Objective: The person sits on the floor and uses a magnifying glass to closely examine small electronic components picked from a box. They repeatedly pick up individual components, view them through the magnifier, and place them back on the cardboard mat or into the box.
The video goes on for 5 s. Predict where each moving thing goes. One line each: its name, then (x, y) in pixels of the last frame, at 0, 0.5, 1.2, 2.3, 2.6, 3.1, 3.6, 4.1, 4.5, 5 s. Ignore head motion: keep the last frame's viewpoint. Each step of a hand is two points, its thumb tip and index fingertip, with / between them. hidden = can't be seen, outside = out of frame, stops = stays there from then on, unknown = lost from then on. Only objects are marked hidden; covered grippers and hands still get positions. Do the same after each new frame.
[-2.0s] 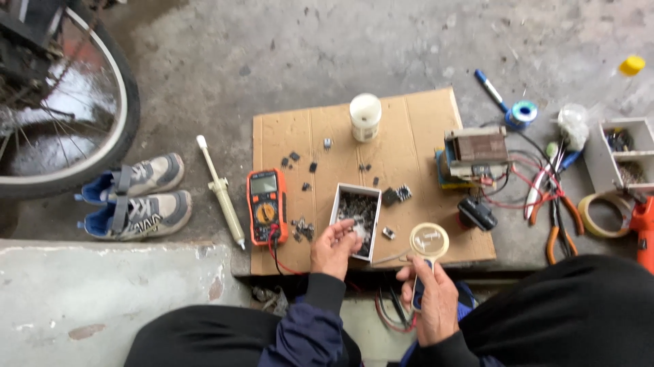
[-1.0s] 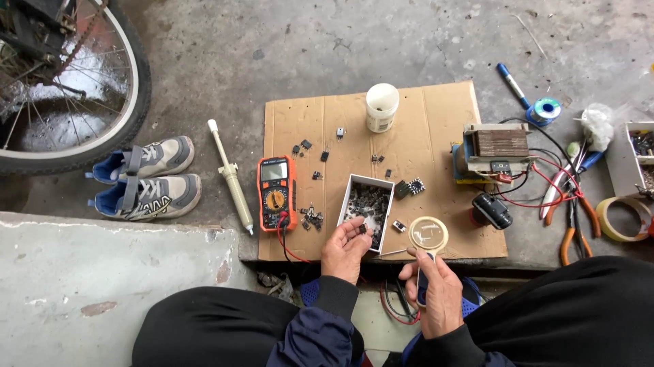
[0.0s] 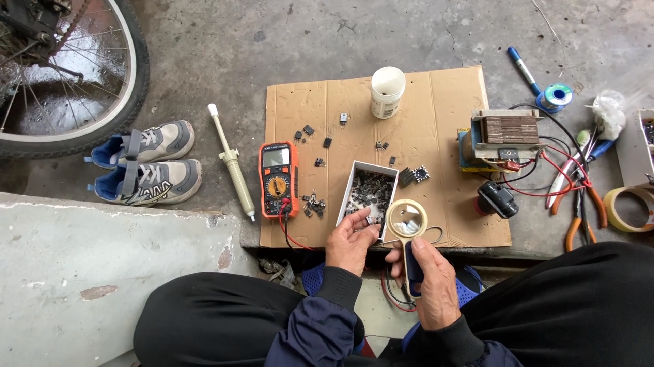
magnifying glass with cream rim and dark handle: (407, 233) (382, 246) stops
right hand: (416, 240)/(395, 246) (392, 249)/(374, 259) (388, 253)/(374, 260) (386, 254)/(370, 255) (386, 255)/(371, 263) (386, 256)/(373, 266) (387, 255)/(374, 259) (387, 254)/(373, 254) (387, 254)/(374, 259) (388, 257)/(379, 245)

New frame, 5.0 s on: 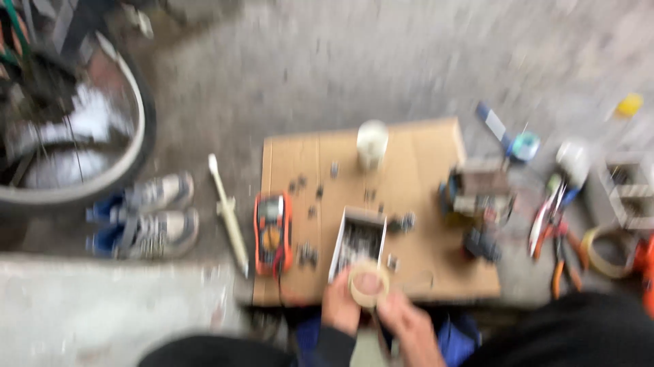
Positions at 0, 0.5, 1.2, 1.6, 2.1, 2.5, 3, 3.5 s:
magnifying glass with cream rim and dark handle: (371, 299) (417, 256) (538, 132) (545, 134) (539, 138) (541, 135) (545, 131) (540, 131)
small black electronic component: hidden hidden hidden (354, 191) (361, 189) (366, 193) (362, 187) (371, 191)
left hand: (362, 278)/(361, 265) (365, 258)/(364, 252) (346, 183)/(343, 177) (355, 184)/(354, 185) (356, 197)/(361, 190) (365, 191)/(362, 191) (361, 184)/(360, 187) (355, 168)/(359, 171)
right hand: (380, 306)/(371, 293) (428, 260)/(403, 268) (550, 131)/(520, 142) (554, 140)/(520, 146) (549, 149)/(519, 149) unknown

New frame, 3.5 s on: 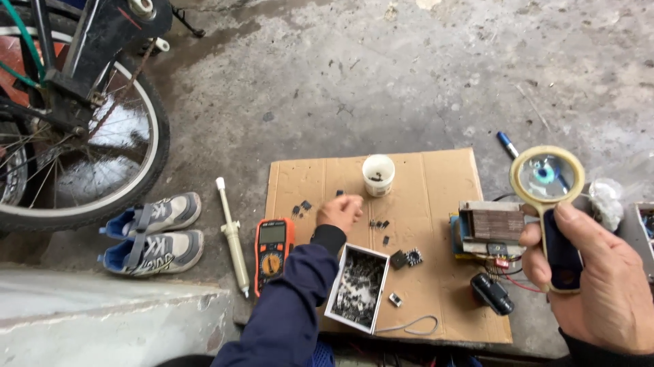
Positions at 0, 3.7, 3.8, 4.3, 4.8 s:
magnifying glass with cream rim and dark handle: (550, 200) (379, 306) (377, 306) (374, 319) (353, 340)
left hand: (357, 202)/(361, 205) (358, 323)/(357, 306) (359, 318)/(357, 301) (353, 320)/(352, 301) (351, 315)/(345, 300)
right hand: (562, 207)/(538, 222) (383, 319)/(379, 311) (378, 319)/(369, 311) (377, 328)/(360, 319) (360, 348)/(346, 343)

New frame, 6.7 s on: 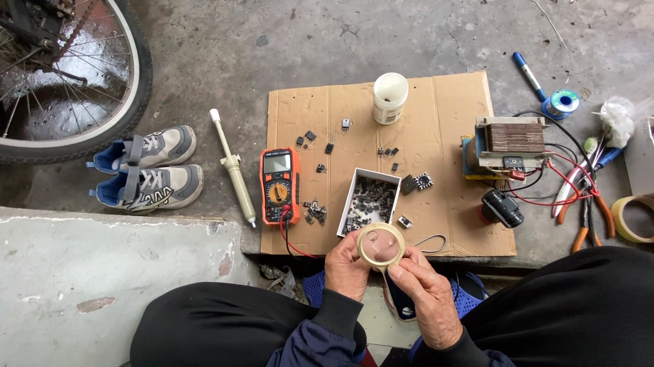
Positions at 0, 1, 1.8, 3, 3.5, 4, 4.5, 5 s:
magnifying glass with cream rim and dark handle: (383, 261) (382, 252) (385, 247) (384, 247) (434, 222) (413, 234) (418, 229) (429, 228)
left hand: (385, 251)/(376, 229) (377, 243)/(373, 218) (381, 239)/(376, 215) (378, 224)/(378, 213) (392, 247)/(393, 231) (394, 261)/(400, 246) (391, 259)/(395, 245) (396, 247)/(400, 241)
right hand: (391, 269)/(376, 267) (387, 262)/(370, 257) (390, 256)/(371, 252) (389, 258)/(371, 250) (415, 229)/(428, 253) (397, 249)/(393, 255) (400, 241)/(408, 274) (406, 239)/(407, 262)

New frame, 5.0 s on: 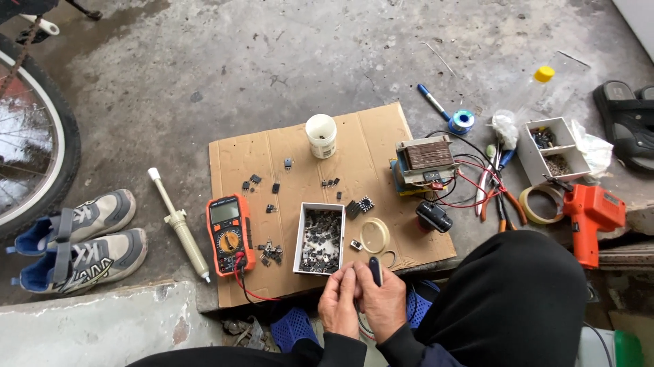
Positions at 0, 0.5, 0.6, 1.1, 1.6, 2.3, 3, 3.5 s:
magnifying glass with cream rim and dark handle: (375, 249) (376, 246) (373, 247) (368, 249) (364, 247) (347, 257) (368, 246) (367, 245)
small black electronic component: hidden hidden hidden hidden hidden (333, 269) (334, 256) (326, 257)
left hand: (350, 272)/(354, 266) (351, 271)/(357, 262) (350, 272)/(356, 263) (349, 274)/(352, 265) (351, 278)/(350, 265) (338, 275)/(336, 259) (335, 259)/(333, 249) (333, 262)/(327, 248)
right hand: (357, 264)/(361, 285) (360, 263)/(364, 282) (359, 264)/(361, 281) (356, 264)/(362, 284) (353, 265)/(361, 290) (339, 274)/(341, 294) (364, 254)/(350, 260) (366, 254)/(350, 254)

